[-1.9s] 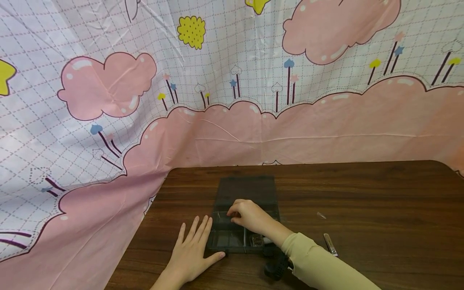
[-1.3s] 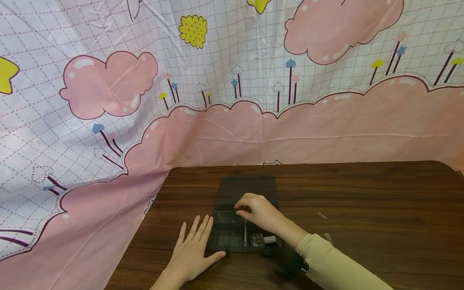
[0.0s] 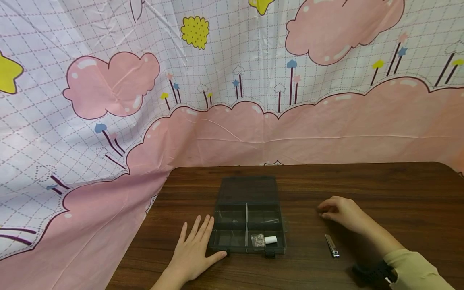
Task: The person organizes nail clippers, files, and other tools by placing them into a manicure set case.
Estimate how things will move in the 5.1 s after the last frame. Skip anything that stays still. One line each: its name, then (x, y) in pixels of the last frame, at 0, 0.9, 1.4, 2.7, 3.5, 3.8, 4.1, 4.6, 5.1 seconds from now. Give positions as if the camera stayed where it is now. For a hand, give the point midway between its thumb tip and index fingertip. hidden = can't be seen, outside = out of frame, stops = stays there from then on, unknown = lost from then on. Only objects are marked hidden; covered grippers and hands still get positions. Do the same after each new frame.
small clear artificial nail tip: hidden (321, 216) hidden hidden hidden (318, 216) (319, 216) (312, 212) (296, 209)
right hand: (321, 211) (322, 217) (322, 215) (321, 216) (320, 215) (320, 214) (320, 213) (313, 211) (298, 208)

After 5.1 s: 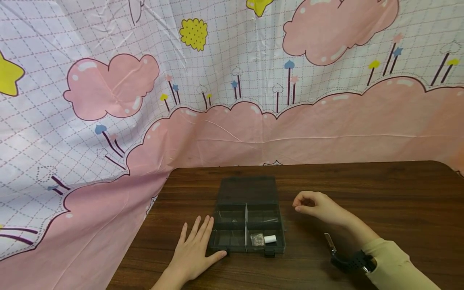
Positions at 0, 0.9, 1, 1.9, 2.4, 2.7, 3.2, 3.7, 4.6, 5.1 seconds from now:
small clear artificial nail tip: (294, 208) (257, 208) (254, 208) (232, 214) stops
right hand: (296, 207) (261, 207) (258, 207) (236, 213) (236, 214) (235, 216) (234, 216) (232, 218) (254, 215) (297, 226)

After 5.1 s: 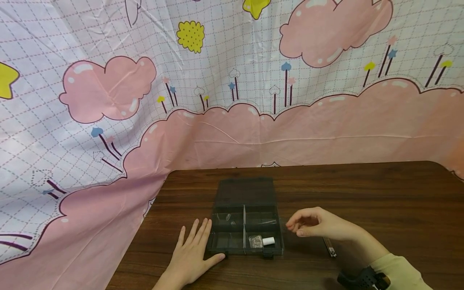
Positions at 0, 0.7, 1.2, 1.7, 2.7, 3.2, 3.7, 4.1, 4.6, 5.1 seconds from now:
silver nail clipper: (329, 246) (329, 246) (329, 247) (328, 245) (327, 236) (325, 229) (312, 218) (303, 212) (288, 211) (273, 209)
right hand: (295, 227) (330, 237) (331, 247) (329, 244) (329, 235) (326, 229) (314, 218) (304, 213) (290, 210) (275, 209)

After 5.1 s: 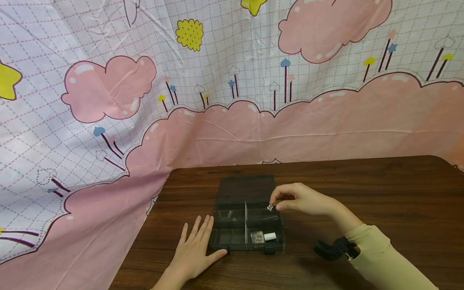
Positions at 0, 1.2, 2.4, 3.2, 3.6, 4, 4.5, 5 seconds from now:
silver nail clipper: (273, 205) (243, 209) (227, 229) (224, 238) (223, 240) stops
right hand: (276, 205) (247, 209) (231, 229) (227, 237) stops

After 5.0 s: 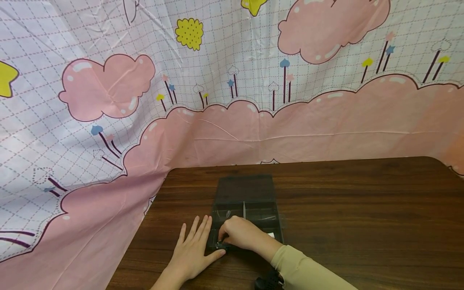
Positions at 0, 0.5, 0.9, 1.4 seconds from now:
right hand: (225, 240) (221, 238) (228, 226) (255, 214)

